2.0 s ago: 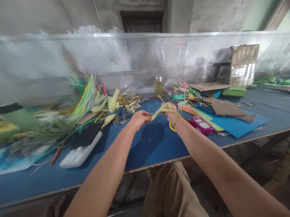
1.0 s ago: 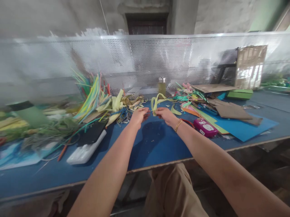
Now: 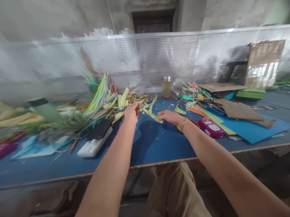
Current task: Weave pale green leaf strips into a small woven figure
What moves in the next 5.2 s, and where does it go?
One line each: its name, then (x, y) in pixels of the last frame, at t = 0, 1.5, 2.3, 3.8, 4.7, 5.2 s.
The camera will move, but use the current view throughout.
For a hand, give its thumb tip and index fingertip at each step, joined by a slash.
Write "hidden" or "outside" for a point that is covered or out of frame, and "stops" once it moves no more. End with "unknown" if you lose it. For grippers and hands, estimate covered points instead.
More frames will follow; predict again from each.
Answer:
bunch of pale green leaf strips: (151, 114) (157, 106) (151, 110) (159, 103) (150, 107) (148, 109)
left hand: (138, 102)/(138, 103) (145, 100)/(145, 105) (148, 103)/(148, 101) (157, 109)/(159, 109) (152, 104)/(156, 103) (150, 102)/(152, 103)
right hand: (160, 120)/(161, 121) (161, 113)/(163, 115) (157, 117)/(158, 119) (159, 112)/(160, 112) (152, 116)/(154, 118) (150, 119)/(152, 121)

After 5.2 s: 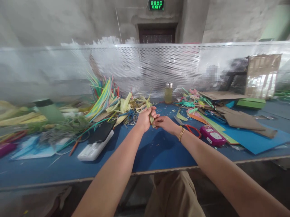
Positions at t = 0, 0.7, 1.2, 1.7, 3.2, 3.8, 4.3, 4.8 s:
bunch of pale green leaf strips: (150, 114) (159, 113) (161, 116) (159, 116) (161, 115) (163, 115) (163, 116) (160, 114)
left hand: (152, 107)/(155, 109) (163, 113)/(164, 118) (164, 116)/(167, 120) (163, 115)/(166, 119) (164, 116)/(163, 120) (166, 116)/(166, 120) (166, 117)/(168, 121) (164, 114)/(161, 119)
right hand: (153, 124)/(154, 126) (163, 109)/(163, 114) (168, 112)/(170, 111) (165, 112)/(166, 109) (164, 115)/(163, 112) (167, 109)/(167, 112) (171, 102)/(170, 109) (163, 111)/(163, 110)

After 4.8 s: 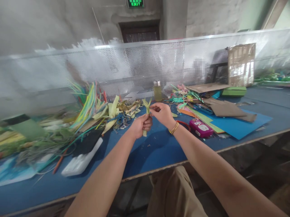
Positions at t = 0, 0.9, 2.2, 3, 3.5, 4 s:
left hand: (150, 114)/(149, 119) (152, 115)/(147, 122) (155, 116)/(154, 118) (153, 114)/(152, 122) (150, 112)/(151, 120) (154, 114)/(154, 123)
right hand: (150, 111)/(150, 110) (150, 113)/(148, 112) (154, 106)/(158, 107) (154, 105)/(154, 105) (148, 112)/(146, 114) (152, 106)/(153, 109)

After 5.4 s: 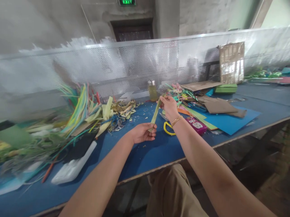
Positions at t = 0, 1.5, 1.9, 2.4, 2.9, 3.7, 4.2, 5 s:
bunch of pale green leaf strips: (156, 113) (156, 110) (155, 111) (155, 109) (148, 106) (151, 107) (153, 108) (147, 120)
left hand: (155, 125)/(156, 127) (153, 124)/(155, 122) (150, 127)/(154, 123) (152, 117)/(154, 121) (147, 114)/(148, 116) (149, 115)/(151, 117) (152, 116)/(153, 118) (142, 111)/(143, 111)
right hand: (160, 96)/(164, 99) (161, 94)/(165, 99) (160, 96)/(164, 99) (161, 95)/(165, 99) (152, 100)/(155, 100) (147, 103)/(152, 107) (154, 100)/(158, 102) (145, 108)/(148, 109)

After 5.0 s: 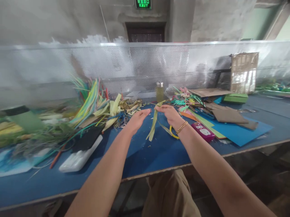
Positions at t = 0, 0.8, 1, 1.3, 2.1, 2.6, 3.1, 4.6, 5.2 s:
bunch of pale green leaf strips: (155, 121) (146, 130) (145, 131) (145, 131) (144, 130) (148, 130) (148, 130) (140, 133) (142, 134)
left hand: (151, 111)/(152, 111) (154, 115)/(153, 120) (154, 117)/(152, 120) (154, 117)/(152, 120) (154, 118)/(153, 121) (157, 120)/(158, 120) (155, 115)/(159, 120) (141, 119)/(141, 119) (141, 120)/(141, 120)
right hand: (154, 108)/(157, 109) (149, 114)/(152, 117) (150, 114)/(150, 114) (152, 111)/(153, 112) (154, 112)/(155, 112) (154, 112)/(155, 112) (155, 111)/(155, 111) (143, 112)/(144, 114) (137, 107)/(137, 108)

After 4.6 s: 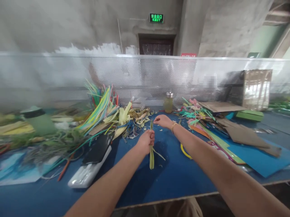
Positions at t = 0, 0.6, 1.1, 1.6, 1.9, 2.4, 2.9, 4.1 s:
bunch of pale green leaf strips: (152, 148) (154, 150) (155, 150) (156, 151) (157, 152) (157, 152) (157, 152) (143, 142)
left hand: (153, 132)/(153, 133) (153, 133)/(153, 134) (153, 133)/(154, 133) (154, 134)/(155, 135) (156, 135)/(156, 135) (156, 134)/(156, 135) (156, 134)/(157, 135) (146, 129)/(146, 131)
right hand: (154, 124)/(154, 125) (147, 116)/(146, 117) (157, 121)/(156, 119) unknown

